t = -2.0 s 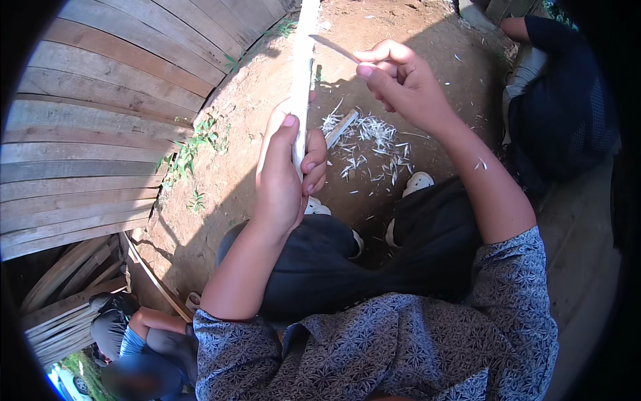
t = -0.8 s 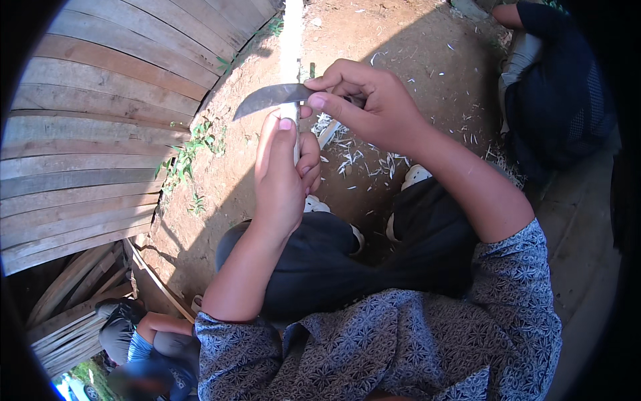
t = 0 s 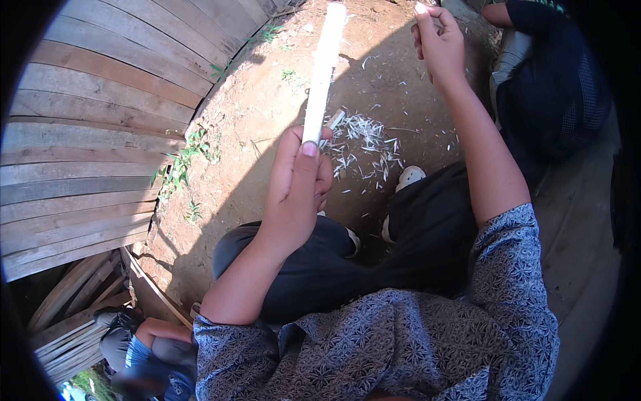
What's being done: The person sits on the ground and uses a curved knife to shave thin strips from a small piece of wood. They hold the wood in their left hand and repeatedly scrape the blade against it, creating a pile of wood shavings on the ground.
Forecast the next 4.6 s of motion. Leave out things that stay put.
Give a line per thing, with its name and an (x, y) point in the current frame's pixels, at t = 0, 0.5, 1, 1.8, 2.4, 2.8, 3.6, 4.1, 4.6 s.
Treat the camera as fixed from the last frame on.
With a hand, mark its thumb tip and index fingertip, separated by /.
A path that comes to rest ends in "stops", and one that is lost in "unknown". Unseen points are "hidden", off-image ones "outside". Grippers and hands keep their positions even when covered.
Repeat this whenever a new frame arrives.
pale wooden stick: (322, 80) (302, 85) (287, 74) (292, 73) (312, 80) (278, 65) (311, 77) (289, 71) (341, 86)
curved knife: (327, 55) (324, 62) (334, 47) (346, 30) (335, 42) (372, 14) (329, 50) (297, 82) hidden
left hand: (308, 140)/(331, 133) (296, 130)/(320, 126) (278, 122)/(304, 119) (284, 123)/(307, 119) (305, 133)/(321, 131) (276, 110)/(290, 105) (306, 130)/(316, 124) (290, 113)/(299, 140) (328, 144)/(333, 135)
right hand: (419, 12)/(416, 15) (339, 69)/(338, 61) (403, 19)/(400, 22) (358, 41)/(358, 36) (348, 51)/(347, 44) (379, 26)/(378, 27) (441, 17)/(440, 19) (315, 92)/(311, 82) (434, 12)/(433, 13)

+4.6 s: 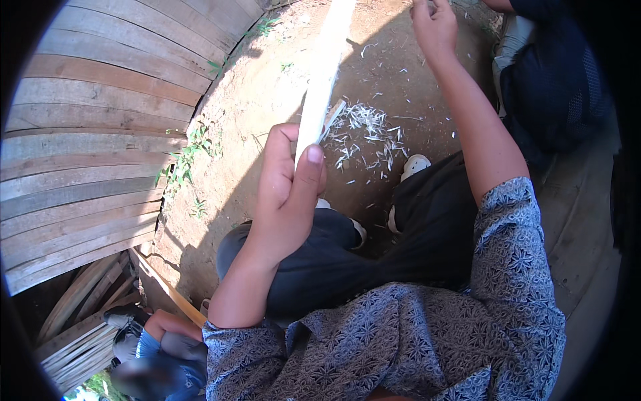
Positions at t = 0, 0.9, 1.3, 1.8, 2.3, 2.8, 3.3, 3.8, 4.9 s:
pale wooden stick: (322, 80) (310, 83) (266, 76) (276, 75) (281, 74) (272, 82) (274, 78) (324, 80) (307, 79)
curved knife: hidden hidden (282, 83) (319, 32) (299, 49) (296, 44) (300, 57) hidden hidden
left hand: (313, 142)/(320, 132) (302, 137)/(303, 128) (284, 123)/(274, 114) (284, 123)/(277, 113) (278, 120)/(305, 135) (262, 118)/(286, 136) (265, 119)/(292, 136) (297, 156)/(321, 181) (289, 137)/(316, 164)
right hand: outside (394, 4)/(392, 1) (294, 97)/(298, 88) (331, 40)/(334, 35) (308, 68)/(316, 60) (322, 37)/(326, 34) (311, 71)/(315, 58) outside/(430, 6) outside

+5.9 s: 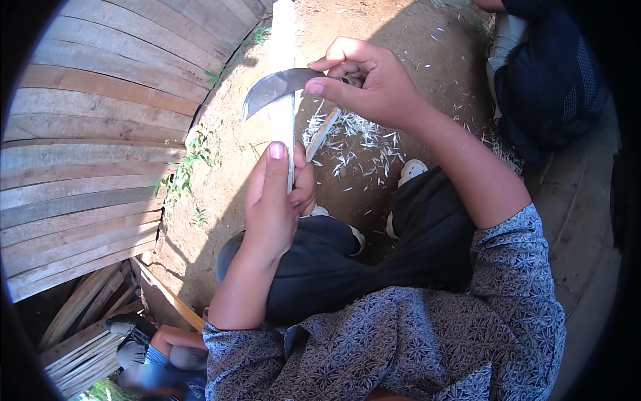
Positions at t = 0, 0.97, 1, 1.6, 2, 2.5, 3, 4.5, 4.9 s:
pale wooden stick: (282, 98) (297, 88) (293, 81) (293, 86) (308, 88) (275, 83) (392, 109) (278, 83) (289, 84)
curved knife: (302, 78) hidden hidden (309, 25) (337, 24) (348, 8) hidden (301, 55) (310, 45)
left hand: (271, 138)/(304, 162) (272, 176)/(305, 198) (269, 169)/(302, 192) (282, 150)/(310, 177) (288, 152)/(313, 181) (264, 143)/(295, 168) (346, 201)/(351, 217) (278, 135)/(301, 156) (289, 143)/(306, 166)
right hand: (316, 78)/(321, 68) (426, 3)/(428, 11) (429, 2)/(431, 11) (326, 45)/(328, 34) (345, 34)/(334, 16) (363, 25)/(362, 21) (408, 2)/(406, 4) (324, 61)/(307, 55) (326, 57)/(313, 43)

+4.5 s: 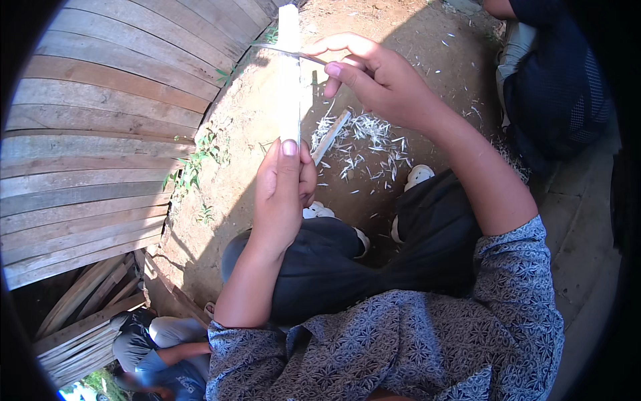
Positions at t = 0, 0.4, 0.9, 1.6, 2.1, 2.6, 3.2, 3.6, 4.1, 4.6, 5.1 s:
pale wooden stick: (289, 86) (300, 87) (295, 76) (302, 87) (278, 72) (298, 91) (297, 86) (374, 107) (301, 89) (332, 90) (312, 88)
curved knife: (312, 59) (321, 49) (362, 12) (339, 26) (345, 22) (316, 53) (306, 59) (310, 57) (315, 56) (321, 44) (328, 32)
left hand: (288, 137)/(309, 157) (298, 145)/(314, 168) (291, 138)/(310, 159) (301, 145)/(316, 168) (288, 133)/(308, 148) (316, 155)/(324, 173) (301, 146)/(322, 159) (339, 169)/(344, 185) (309, 146)/(321, 166) (324, 159)/(329, 175) (319, 153)/(329, 171)
right hand: (335, 66)/(319, 60) (336, 62)/(325, 48) (376, 26)/(369, 23) (357, 36)/(350, 24) (364, 36)/(357, 29) (342, 52)/(339, 39) (327, 66)/(318, 57) (423, 7)/(420, 7) (334, 67)/(328, 59) (421, 9)/(418, 3) (344, 46)/(340, 37)

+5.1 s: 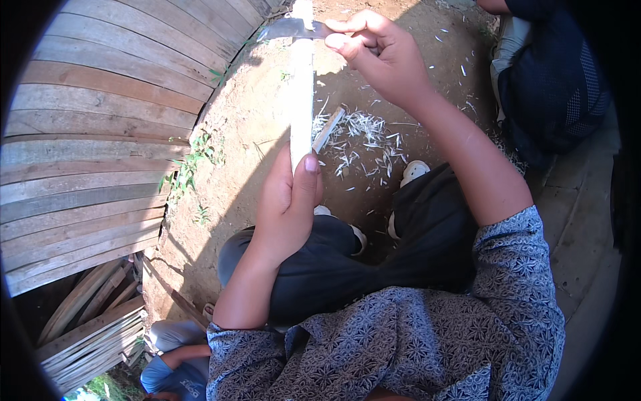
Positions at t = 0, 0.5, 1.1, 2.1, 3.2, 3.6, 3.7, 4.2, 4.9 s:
pale wooden stick: (301, 86) (284, 80) (304, 84) (294, 90) (251, 89) (274, 99) (265, 95) (212, 106) (285, 89)
curved knife: (317, 30) (328, 23) (341, 17) hidden (272, 131) (312, 30) (328, 19) (267, 141) (281, 111)
left hand: (310, 151)/(321, 169) (297, 137)/(306, 148) (311, 145)/(312, 154) (299, 147)/(313, 163) (264, 143)/(297, 159) (283, 155)/(305, 159) (278, 155)/(300, 158) (245, 158)/(275, 155) (299, 149)/(315, 157)
right hand: (334, 44)/(329, 35) (387, 14)/(379, 5) (347, 32)/(343, 19) (430, 8)/(428, 12) (291, 138)/(285, 127) (326, 58)/(324, 51) (337, 47)/(334, 37) (287, 152)/(281, 138) outside

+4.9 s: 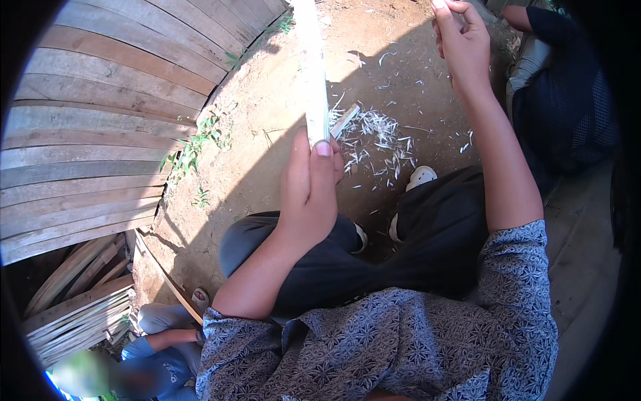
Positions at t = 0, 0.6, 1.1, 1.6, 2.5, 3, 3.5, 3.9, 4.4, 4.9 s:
pale wooden stick: (314, 76) (291, 59) (305, 55) (304, 61) (276, 62) (316, 64) (277, 71) (356, 78) (276, 76) (317, 81)
curved knife: (306, 98) (316, 81) (346, 42) (334, 42) (310, 91) outside (306, 100) (385, 1) (311, 93) (364, 16)
left hand: (322, 138)/(335, 149) (305, 117)/(320, 130) (315, 115)/(323, 125) (315, 115)/(320, 125) (292, 112)/(310, 128) (315, 126)/(336, 143) (281, 116)/(306, 139) (337, 136)/(355, 158) (280, 113)/(306, 133) (311, 128)/(334, 154)
right hand: (440, 1)/outside (333, 92)/(335, 85) (365, 57)/(367, 51) (350, 57)/(350, 52) (325, 101)/(329, 94) (437, 5)/(440, 8) (322, 111)/(323, 101) (393, 23)/(394, 20) (328, 103)/(326, 94) (379, 40)/(382, 35)

